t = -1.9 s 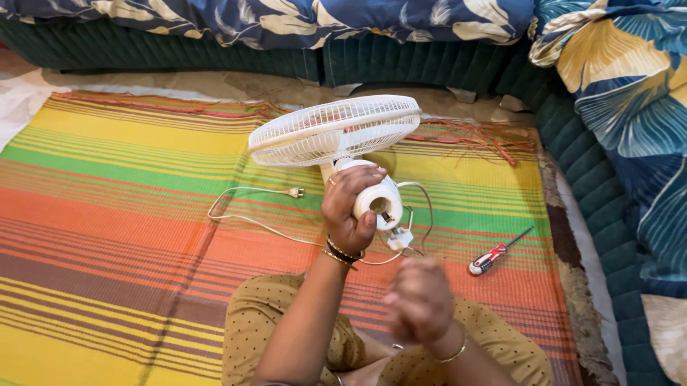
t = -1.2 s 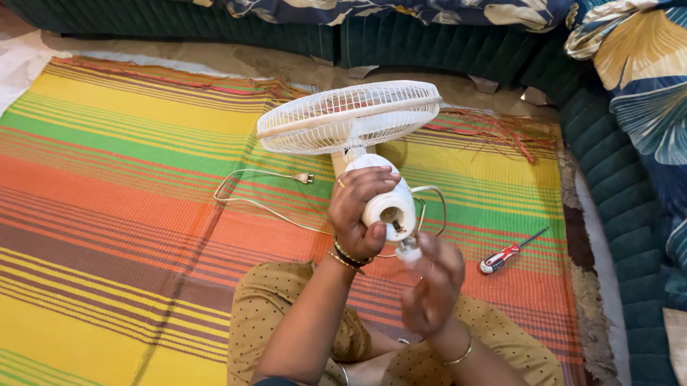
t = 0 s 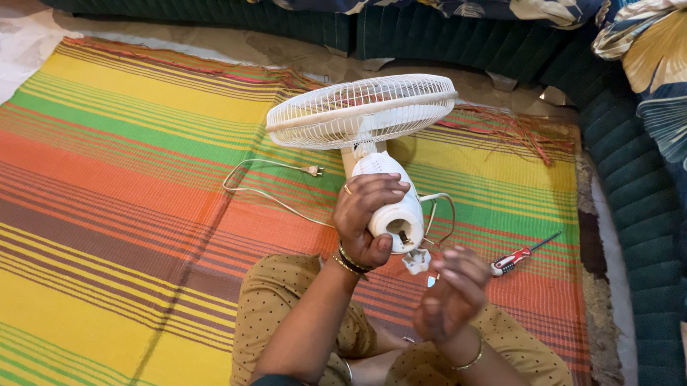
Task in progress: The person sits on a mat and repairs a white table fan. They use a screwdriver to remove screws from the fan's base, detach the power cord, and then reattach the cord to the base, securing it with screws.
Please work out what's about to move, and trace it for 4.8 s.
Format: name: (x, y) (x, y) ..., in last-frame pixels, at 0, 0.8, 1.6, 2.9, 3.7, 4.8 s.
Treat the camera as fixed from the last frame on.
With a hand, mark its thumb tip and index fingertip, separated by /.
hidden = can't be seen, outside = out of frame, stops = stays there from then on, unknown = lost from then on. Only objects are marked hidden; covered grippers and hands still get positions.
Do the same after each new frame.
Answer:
white table fan: (365, 143) (363, 142) (374, 149) (386, 154) (389, 150) (393, 148)
white star-shaped screw knob: (416, 261) (414, 265) (424, 266) (430, 277) (428, 275) (458, 251)
left hand: (391, 233)/(397, 195) (392, 236)/(396, 198) (405, 239)/(399, 208) (411, 268)/(425, 247) (411, 269)/(419, 247) (455, 296)/(423, 269)
right hand: (424, 303)/(441, 284) (423, 306)/(440, 279) (445, 270)/(416, 253) (444, 283)/(436, 259) (423, 289)/(442, 280) (487, 240)/(477, 231)

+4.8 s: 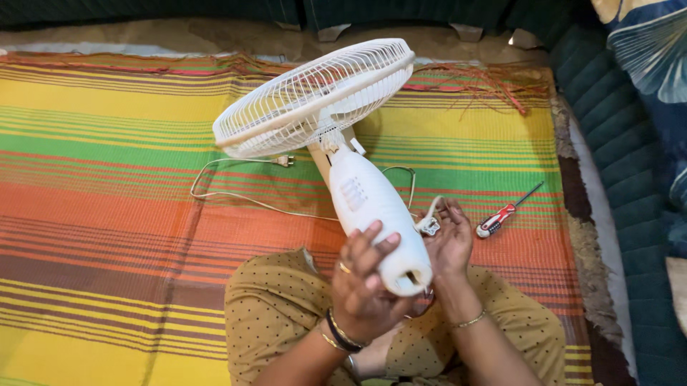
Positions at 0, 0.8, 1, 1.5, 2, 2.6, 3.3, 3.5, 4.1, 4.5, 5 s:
white table fan: (331, 139) (318, 138) (317, 137) (310, 135) (329, 142) (349, 155) stops
white star-shaped screw knob: (428, 225) (413, 231) (413, 227) (417, 228) (439, 245) (447, 263) (441, 248) (436, 248) (439, 256) stops
left hand: (423, 282)/(380, 270) (411, 295)/(386, 279) (408, 293)/(384, 275) (399, 273)/(368, 248) (428, 244)/(418, 209) (449, 207)/(434, 205) (445, 219)/(435, 214) (451, 222)/(440, 218) (450, 224)/(437, 220) stops
right hand: (456, 208)/(445, 200) (439, 216)/(422, 204) (443, 214)/(423, 199) (421, 231)/(425, 201) (437, 257)/(454, 241) (454, 278)/(460, 264) (459, 258)/(441, 237) (460, 237)/(423, 243) (454, 272)/(444, 238) (482, 258)/(432, 243) (478, 260)/(422, 239)

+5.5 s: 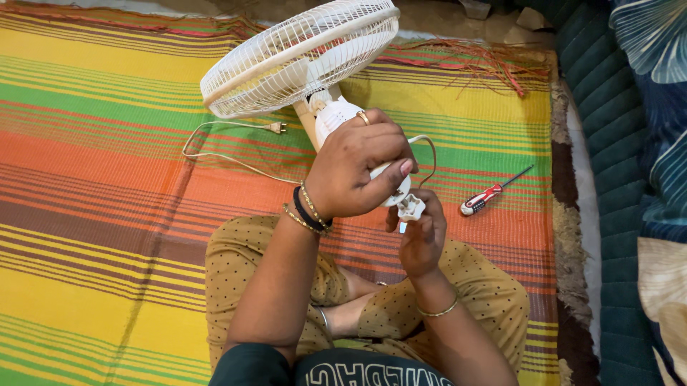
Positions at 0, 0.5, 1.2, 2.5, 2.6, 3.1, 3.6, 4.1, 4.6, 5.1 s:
left hand: (408, 169)/(402, 167) (408, 172)/(402, 170) (410, 174)/(404, 172) (411, 175)/(405, 173) (411, 175)/(404, 171) (411, 177)/(404, 173) (409, 179)/(402, 173) stops
right hand: (428, 221)/(408, 194) (419, 228)/(413, 196) (432, 228)/(409, 199) (402, 230)/(413, 204) (411, 220)/(411, 197) (421, 227)/(408, 196) (398, 230)/(418, 197) (410, 217)/(411, 200) (431, 223)/(404, 208) (433, 229)/(403, 199)

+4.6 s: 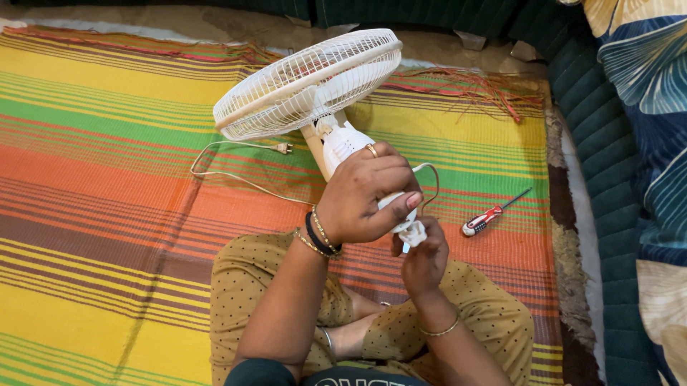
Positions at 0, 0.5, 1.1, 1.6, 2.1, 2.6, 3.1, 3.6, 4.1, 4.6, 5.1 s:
right hand: (435, 241)/(408, 226) (438, 246)/(408, 217) (417, 237)/(412, 219) (441, 239)/(410, 220) (457, 238)/(416, 219) (461, 242)/(423, 217) (446, 255)/(402, 230) (403, 284)/(403, 231) (440, 261)/(408, 221) (437, 288)/(408, 230) (443, 264)/(398, 226)

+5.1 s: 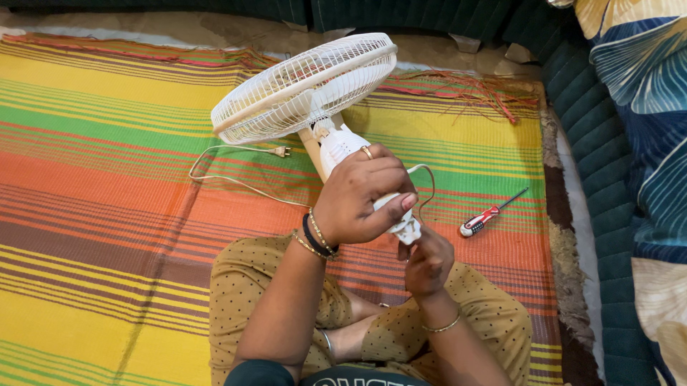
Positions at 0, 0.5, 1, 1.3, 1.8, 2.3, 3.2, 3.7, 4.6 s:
right hand: (441, 261)/(396, 225) (447, 280)/(409, 230) (454, 257)/(402, 229) (451, 279)/(403, 244) (453, 253)/(403, 227) (461, 265)/(418, 220) (459, 254)/(414, 216) (443, 282)/(407, 240) (434, 232)/(397, 230)

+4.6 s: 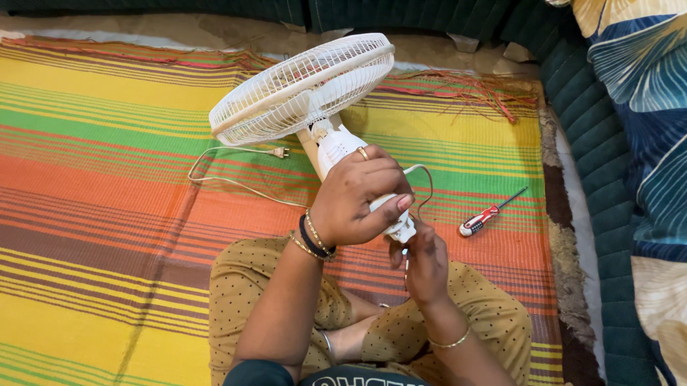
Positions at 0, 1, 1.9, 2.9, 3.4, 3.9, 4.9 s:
white table fan: (320, 124) (320, 123) (327, 123) (329, 122) (332, 124) (334, 128) (349, 119)
white star-shaped screw knob: (403, 229) (406, 229) (419, 242) (418, 243) (412, 245) (423, 244) (423, 244)
left hand: (408, 203)/(399, 199) (412, 206)/(402, 200) (432, 232)/(420, 210) (432, 235)/(421, 207) (423, 238)/(413, 210) (428, 235)/(418, 214) (372, 228)/(386, 164)
right hand: (433, 232)/(396, 230) (430, 229)/(396, 231) (438, 222)/(407, 242) (430, 226)/(410, 246) (433, 224)/(405, 239) (382, 205)/(392, 182) (333, 289)/(342, 276)

